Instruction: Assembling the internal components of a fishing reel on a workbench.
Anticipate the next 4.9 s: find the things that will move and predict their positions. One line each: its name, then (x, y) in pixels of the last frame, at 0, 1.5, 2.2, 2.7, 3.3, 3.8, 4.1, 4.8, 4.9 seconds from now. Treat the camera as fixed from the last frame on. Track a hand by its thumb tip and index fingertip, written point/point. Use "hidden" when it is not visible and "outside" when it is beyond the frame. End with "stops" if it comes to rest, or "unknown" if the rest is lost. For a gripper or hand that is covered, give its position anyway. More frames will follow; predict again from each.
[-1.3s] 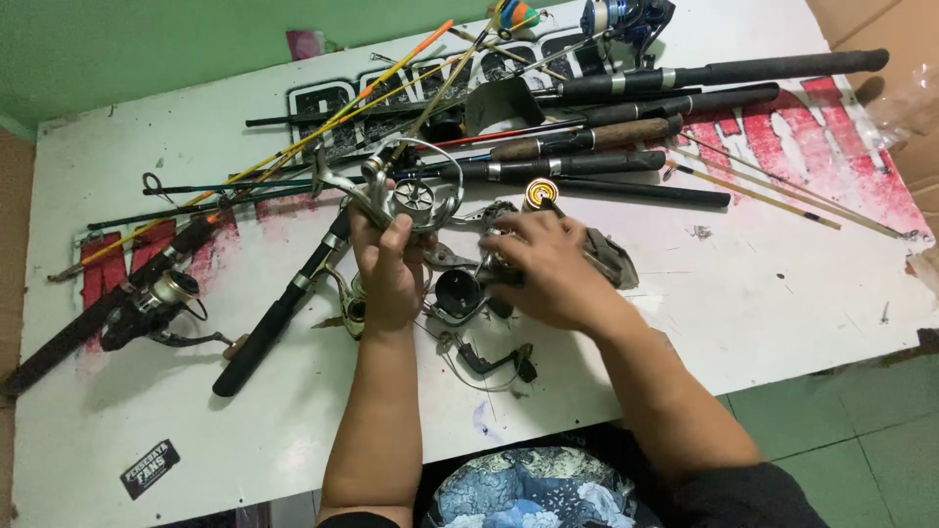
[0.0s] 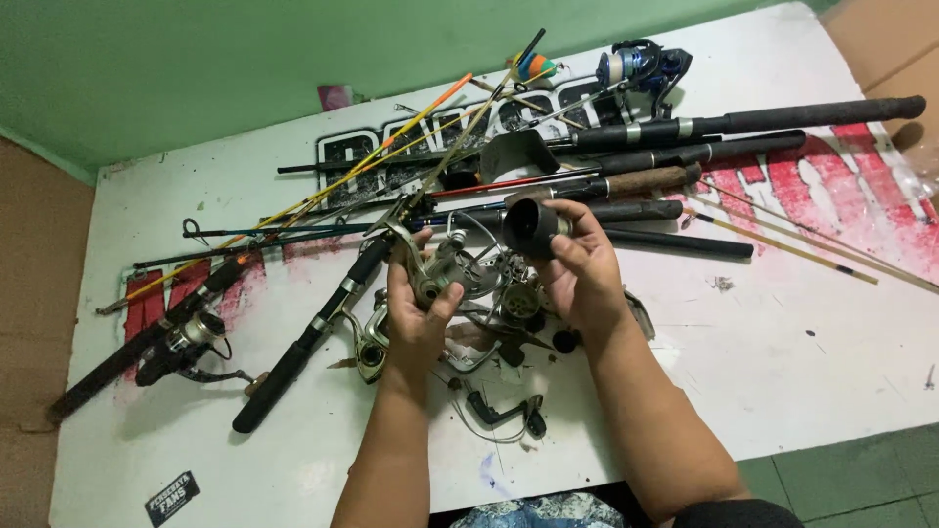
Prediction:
silver spinning reel body: (445, 268) (455, 272) (458, 272) (454, 268) (456, 270) (455, 266) (452, 268) (453, 257) (462, 259)
black reel spool: (533, 227) (510, 254) (515, 250) (509, 251) (508, 258) (501, 259) (494, 264) (475, 244) (486, 243)
left hand: (459, 287)/(428, 235) (484, 292)/(447, 237) (477, 287)/(451, 234) (476, 289)/(450, 233) (480, 290)/(449, 234) (483, 293)/(455, 230) (485, 295)/(457, 230) (462, 267)/(461, 236) (471, 268)/(481, 243)
right hand: (555, 235)/(547, 197) (523, 261)/(525, 216) (527, 259)/(532, 216) (519, 263)/(524, 218) (516, 271)/(521, 226) (501, 283)/(508, 234) (499, 289)/(502, 234) (483, 296)/(500, 227) (493, 285)/(509, 224)

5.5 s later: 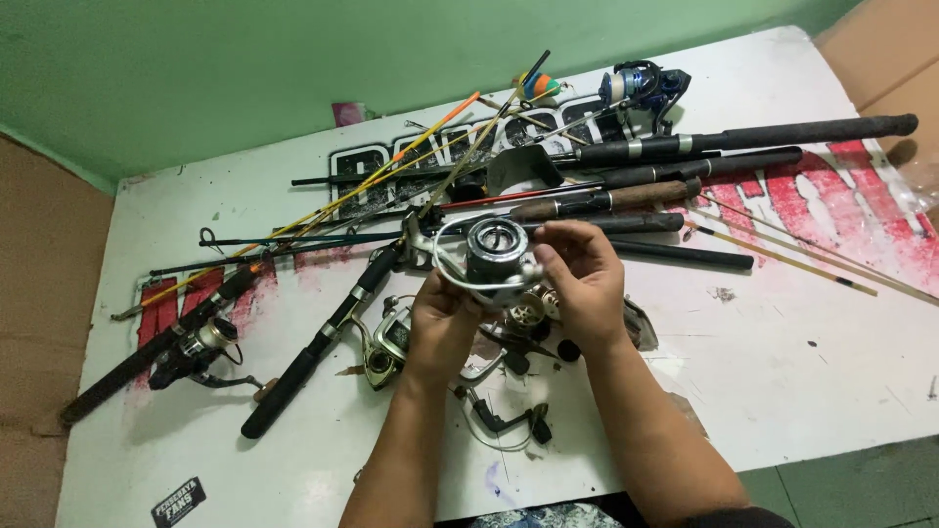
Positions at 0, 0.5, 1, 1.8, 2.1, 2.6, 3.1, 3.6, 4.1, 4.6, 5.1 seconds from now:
silver spinning reel body: (481, 270) (458, 258) (470, 270) (419, 257) (405, 276) (406, 272) (414, 262) (427, 263) (445, 284) (469, 293) (475, 294)
black reel spool: (496, 248) (469, 232) (486, 247) (435, 235) (414, 268) (412, 261) (420, 254) (435, 256) (457, 278) (499, 283) (508, 287)
black drag knob: (568, 351) (568, 351) (568, 351) (568, 351) (568, 351) (568, 351) (568, 351) (547, 327) (516, 291) (524, 278) (528, 281)
left hand: (479, 289)/(472, 274) (450, 282)/(444, 276) (469, 292)/(463, 271) (414, 292)/(414, 254) (382, 291)/(406, 274) (406, 319)/(409, 274) (412, 295)/(416, 254) (423, 290)/(425, 259) (449, 314)/(430, 252) (502, 329)/(455, 259) (508, 332)/(463, 261)
right hand: (536, 252)/(546, 229) (513, 262)/(523, 227) (480, 305)/(490, 225) (559, 246)/(559, 234) (553, 265)/(553, 253) (548, 290)/(542, 275) (579, 355)/(570, 349) (566, 358)/(565, 339) (508, 300)/(529, 293) (517, 291)/(533, 264) (519, 295)/(534, 275)

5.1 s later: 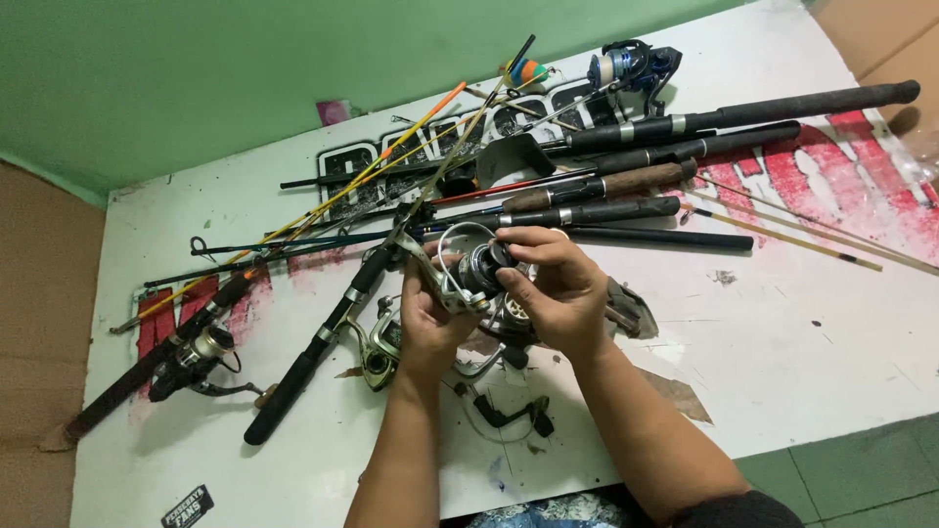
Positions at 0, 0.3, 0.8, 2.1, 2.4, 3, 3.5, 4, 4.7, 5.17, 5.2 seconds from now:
silver spinning reel body: (455, 277) (455, 279) (456, 284) (467, 286) (465, 284) (463, 275) (392, 268) (402, 277) (420, 284) (435, 287) (434, 287)
black reel spool: (487, 268) (488, 268) (496, 268) (486, 269) (483, 269) (493, 274) (403, 263) (414, 275) (435, 282) (460, 284) (462, 284)
black drag knob: (503, 260) (503, 260) (509, 263) (512, 259) (510, 259) (505, 275) hidden hidden (547, 370) stops
metallic beige drag knob: hidden hidden hidden hidden hidden hidden hidden hidden (534, 287) (511, 268) (509, 270)
left hand: (489, 313)/(441, 245) (488, 310)/(441, 247) (492, 308)/(447, 246) (504, 306)/(452, 255) (496, 310)/(446, 248) (477, 303)/(469, 239) (381, 300)/(380, 234) (390, 309)/(394, 243) (418, 313)/(410, 246) (449, 318)/(421, 256) (450, 316)/(421, 256)
right hand: (495, 274)/(509, 253) (498, 275)/(512, 258) (513, 263)/(513, 239) (516, 253)/(512, 233) (521, 269)/(516, 244) (509, 278)/(506, 263) (535, 333)/(525, 318) (527, 317)/(516, 309) (540, 280)/(533, 273) (506, 287)/(517, 250) (499, 292)/(512, 254)

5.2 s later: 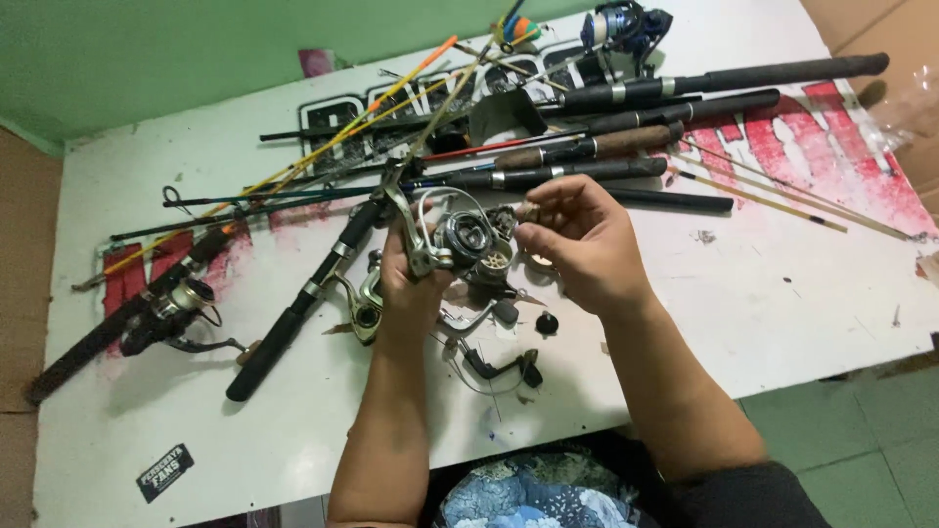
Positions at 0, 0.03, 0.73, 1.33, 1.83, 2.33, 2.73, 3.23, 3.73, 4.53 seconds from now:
silver spinning reel body: (440, 238) (439, 238) (441, 246) (440, 248) (438, 251) (444, 256) stops
metallic beige drag knob: (525, 214) (524, 215) (492, 223) (488, 224) (491, 243) (492, 251) stops
left hand: (456, 269)/(425, 206) (457, 267)/(426, 206) (471, 271)/(429, 207) (471, 273)/(421, 208) (467, 283)/(431, 211) (467, 286)/(439, 209) (473, 285)/(444, 211) (465, 294)/(446, 231) (466, 296)/(445, 240) (465, 288)/(437, 215)
right hand: (521, 233)/(531, 196) (513, 238)/(527, 199) (507, 227)/(491, 208) (494, 239)/(480, 220) (496, 259)/(484, 229) (494, 264)/(491, 234) (486, 265)/(476, 238) (493, 276)/(483, 244) (504, 275)/(493, 230) (501, 275)/(493, 247)

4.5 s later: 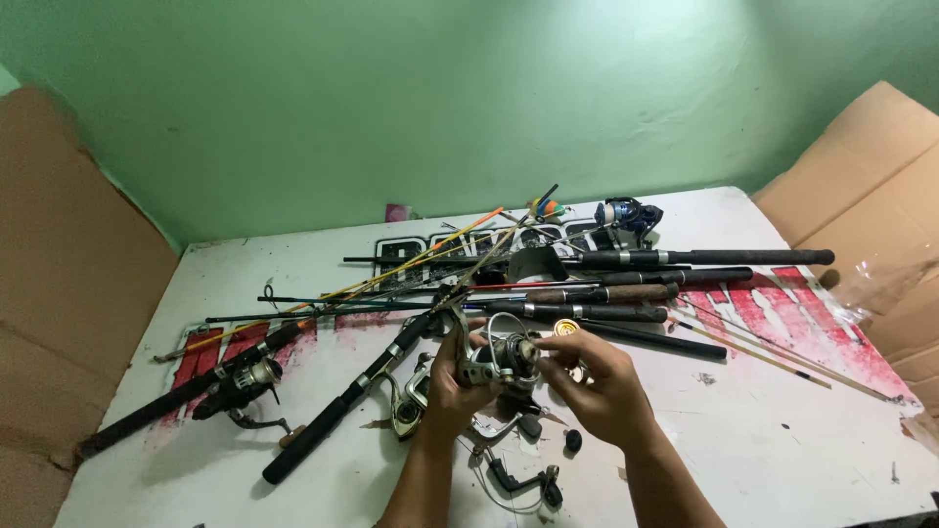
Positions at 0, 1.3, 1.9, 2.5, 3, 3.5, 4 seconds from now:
silver spinning reel body: (486, 361) (479, 353) (483, 355) (487, 353) (481, 334) stops
black reel spool: (514, 355) (504, 344) (507, 345) (512, 347) (507, 328) (506, 336) (507, 340)
metallic beige drag knob: (528, 351) (523, 340) (528, 340) (533, 341) (531, 326) (528, 331) (528, 335)
left hand: (503, 385)/(485, 326) (496, 380)/(475, 327) (500, 381)/(475, 324) (507, 384)/(481, 317) (508, 359)/(470, 306) (498, 353)/(459, 310) (503, 350)/(469, 310)
right hand: (537, 371)/(533, 347) (525, 355)/(516, 334) (533, 352)/(523, 336) (537, 349)/(530, 335) (528, 339)/(522, 311) (532, 341)/(526, 322) (526, 350)/(522, 324)

